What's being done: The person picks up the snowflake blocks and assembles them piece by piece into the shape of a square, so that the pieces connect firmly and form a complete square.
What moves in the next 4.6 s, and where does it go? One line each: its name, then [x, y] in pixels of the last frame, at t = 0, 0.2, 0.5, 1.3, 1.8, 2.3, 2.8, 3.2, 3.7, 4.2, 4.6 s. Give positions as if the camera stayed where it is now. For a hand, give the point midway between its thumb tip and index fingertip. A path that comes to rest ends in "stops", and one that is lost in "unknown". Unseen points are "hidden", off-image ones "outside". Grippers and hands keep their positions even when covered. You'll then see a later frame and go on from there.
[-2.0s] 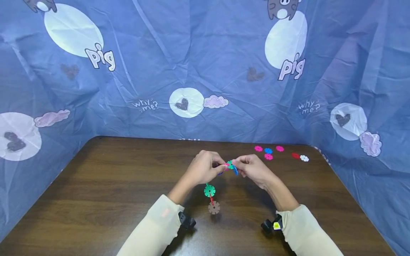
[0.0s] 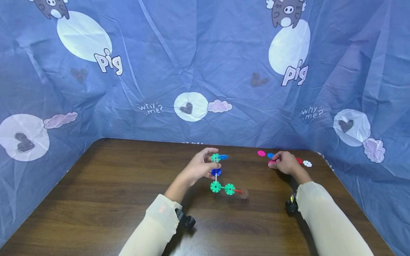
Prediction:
multicolored snowflake block chain: [217, 172] [215, 175] [214, 175] [219, 179] [221, 181] [222, 182] [222, 184] [221, 185] [219, 186] stops
pink snowflake block: [272, 163] [272, 162] [269, 162] [238, 160] [233, 161] [233, 162] [233, 164] [232, 166] [232, 167] [229, 168] [228, 171]
left hand: [218, 157] [218, 161] [217, 160] [218, 161] [220, 163] [222, 162] [224, 164] [223, 165] stops
right hand: [265, 161] [265, 162] [261, 161] [233, 157] [229, 158] [229, 158] [229, 160] [229, 161] [227, 162] [226, 162] [225, 165]

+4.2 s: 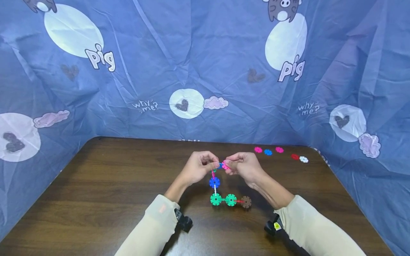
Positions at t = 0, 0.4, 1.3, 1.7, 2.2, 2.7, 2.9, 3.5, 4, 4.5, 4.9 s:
multicolored snowflake block chain: [215, 183] [214, 184] [226, 185] [225, 186] [228, 185] [223, 187] [223, 187] [222, 187] [222, 188] [223, 189] [224, 191]
white snowflake block: [304, 159] [304, 159] [304, 159] [304, 159] [304, 159] [302, 159] [302, 159] [303, 159] [304, 160] [268, 151] [244, 152]
right hand: [223, 159] [222, 162] [224, 158] [228, 153] [259, 150] [292, 153] [296, 155] [295, 156] [294, 158] [262, 149] [240, 151]

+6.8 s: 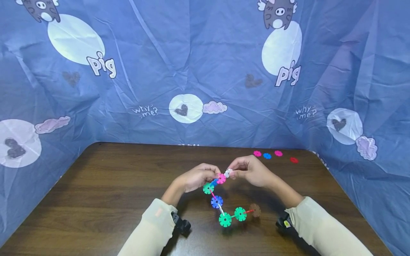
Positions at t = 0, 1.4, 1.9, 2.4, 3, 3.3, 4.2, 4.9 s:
light blue snowflake block: [267, 156] [267, 156] [267, 156] [268, 155] [269, 155] [270, 155] [245, 165] [232, 169]
right hand: [226, 171] [225, 176] [229, 168] [259, 152] [261, 153] [262, 155] [241, 161] [230, 165]

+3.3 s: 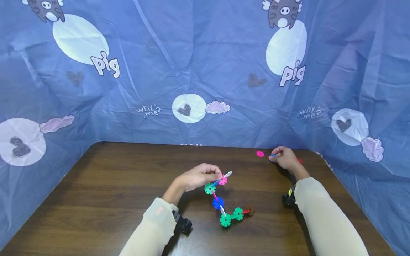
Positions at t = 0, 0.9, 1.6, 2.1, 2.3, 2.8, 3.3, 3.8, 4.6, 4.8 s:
multicolored snowflake block chain: [218, 203] [220, 204] [220, 203] [220, 203] [220, 203] [218, 204] [218, 204] [218, 203] [217, 212] [218, 213]
pink snowflake block: [223, 180] [224, 180] [224, 179] [223, 179] [223, 180] [223, 180] [222, 181] [221, 180] [216, 189] [215, 189]
white snowflake block: [228, 174] [229, 175] [229, 174] [228, 174] [229, 174] [228, 175] [227, 176] [226, 175] [219, 183] [219, 184]
light blue snowflake block: [274, 156] [248, 165] [235, 169] [235, 169] [236, 169] [235, 170] [233, 172] [232, 171] [224, 177] [223, 178]
right hand: [265, 155] [244, 161] [233, 165] [233, 164] [234, 164] [233, 166] [231, 168] [230, 166] [223, 172] [222, 172]

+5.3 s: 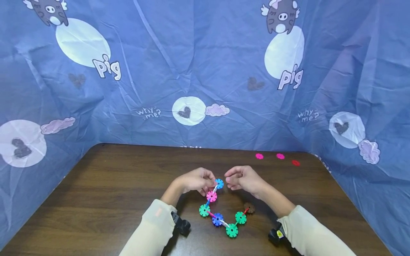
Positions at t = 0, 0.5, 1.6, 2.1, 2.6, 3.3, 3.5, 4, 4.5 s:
pink snowflake block: [259, 156] [259, 156] [261, 157] [242, 168] [229, 186] [223, 190] stops
right hand: [224, 176] [251, 159] [257, 157] [240, 167] [226, 184] [222, 188] stops

